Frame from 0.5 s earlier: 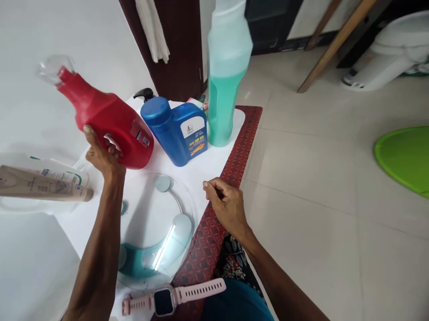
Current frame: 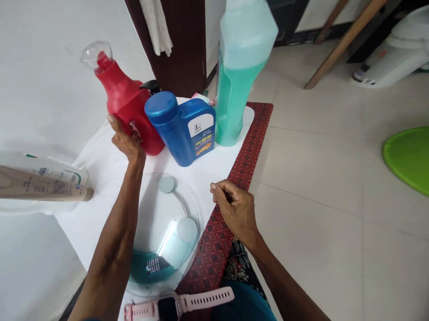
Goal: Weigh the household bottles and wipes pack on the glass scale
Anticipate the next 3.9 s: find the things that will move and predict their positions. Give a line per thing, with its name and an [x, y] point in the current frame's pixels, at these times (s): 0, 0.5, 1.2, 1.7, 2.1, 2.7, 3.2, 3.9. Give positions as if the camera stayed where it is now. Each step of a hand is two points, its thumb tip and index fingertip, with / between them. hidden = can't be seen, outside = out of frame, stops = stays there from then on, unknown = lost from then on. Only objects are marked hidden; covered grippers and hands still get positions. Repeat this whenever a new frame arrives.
red detergent bottle: [129, 109] [137, 98] [135, 109] stops
beige squeeze tube: [44, 186] [44, 186] [44, 186] [40, 187] [38, 184] [114, 204] [108, 212] [133, 129]
left hand: [103, 116]/[128, 130] [128, 104]/[140, 123] outside [68, 187]/[51, 196] [58, 181]/[56, 189] [130, 224]/[128, 223] [126, 247]/[110, 223] [147, 147]/[144, 147]
right hand: [212, 183]/[215, 200] [209, 186]/[214, 200] [203, 189]/[212, 198] [199, 190]/[210, 198] [204, 190]/[210, 198] [204, 189]/[210, 201] [204, 188]/[210, 201] [209, 186]/[213, 201]

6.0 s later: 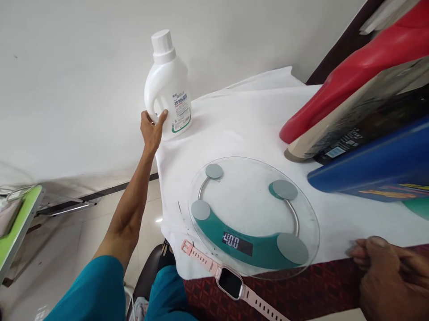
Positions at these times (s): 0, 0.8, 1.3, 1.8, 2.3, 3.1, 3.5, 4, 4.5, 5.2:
white detergent bottle: [168, 92] [179, 119] [269, 160] [254, 153] [254, 153] [331, 58] [305, 80] [298, 70] [322, 58] [333, 49]
small clear bottle with green label: hidden hidden [183, 85] [183, 85] [183, 85] [183, 85] [183, 85] [183, 85] [183, 85] [174, 89]
left hand: [167, 110]/[154, 115] [165, 133]/[148, 152] [304, 210]/[201, 199] unknown

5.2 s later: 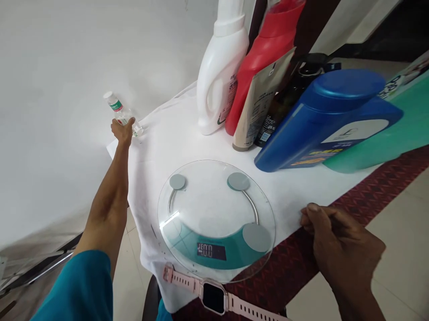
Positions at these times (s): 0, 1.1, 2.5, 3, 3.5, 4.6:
small clear bottle with green label: [123, 115] [201, 190] [207, 114] [219, 116] [219, 126] [219, 126]
large bottle of green liquid: [395, 125] [395, 125] [395, 125] [395, 125] [395, 125] outside
left hand: [133, 120]/[124, 122] [214, 221]/[201, 193] [224, 135]/[205, 120] [232, 137]/[210, 122] [167, 138]/[166, 145] [173, 145]/[171, 151]
right hand: [304, 205]/[301, 216] [302, 201]/[299, 219] [326, 205]/[314, 221] [323, 205]/[312, 221] [311, 204]/[301, 219] outside

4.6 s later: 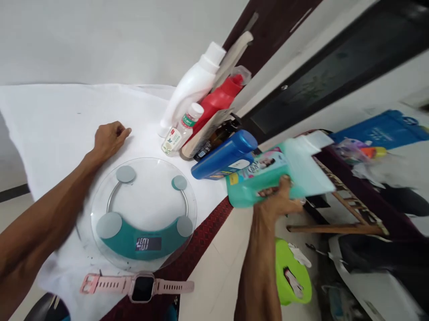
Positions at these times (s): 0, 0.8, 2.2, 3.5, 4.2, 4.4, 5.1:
small clear bottle with green label: [181, 131] [181, 131] [181, 131] [181, 131] [183, 126] [184, 122] [174, 195]
large bottle of green liquid: [278, 174] [223, 190] [189, 199] [35, 31] [56, 41] stops
left hand: [129, 131]/[124, 137] [128, 137]/[127, 139] [242, 286]/[215, 252] [60, 21]/[35, 46] [185, 144]/[176, 126] [183, 142]/[175, 127] [178, 211]/[164, 184]
right hand: [284, 173]/[281, 189] [228, 215]/[232, 250] unknown

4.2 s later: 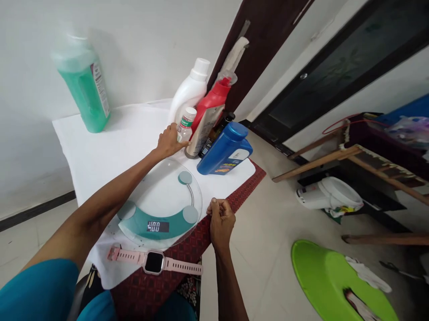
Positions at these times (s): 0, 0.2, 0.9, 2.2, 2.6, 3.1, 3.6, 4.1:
small clear bottle with green label: [184, 128] [185, 124] [173, 177] [109, 117] [107, 106] [100, 98] [103, 98] [114, 99]
left hand: [188, 143]/[179, 129] [187, 142]/[178, 129] [180, 193]/[167, 171] [117, 131]/[99, 123] [113, 122]/[94, 113] [106, 115]/[90, 102] [117, 109]/[84, 94] [185, 140]/[178, 135]

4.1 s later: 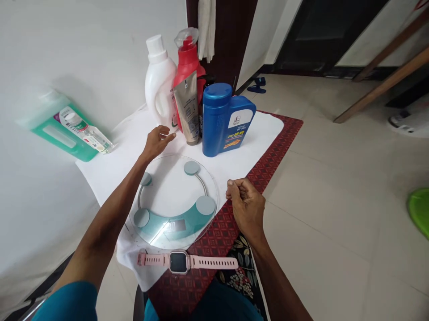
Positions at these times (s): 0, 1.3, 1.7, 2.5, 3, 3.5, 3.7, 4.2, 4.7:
beige squeeze tube: [188, 108] [150, 155] [151, 163] [81, 144] [77, 139] [75, 133] stops
left hand: [176, 135]/[169, 132] [165, 173]/[161, 173] [157, 184]/[152, 172] [123, 164]/[115, 161] [93, 153]/[87, 152] [90, 147]/[79, 146] [90, 145]/[77, 145] [139, 133]/[126, 126] [164, 102]/[147, 100]

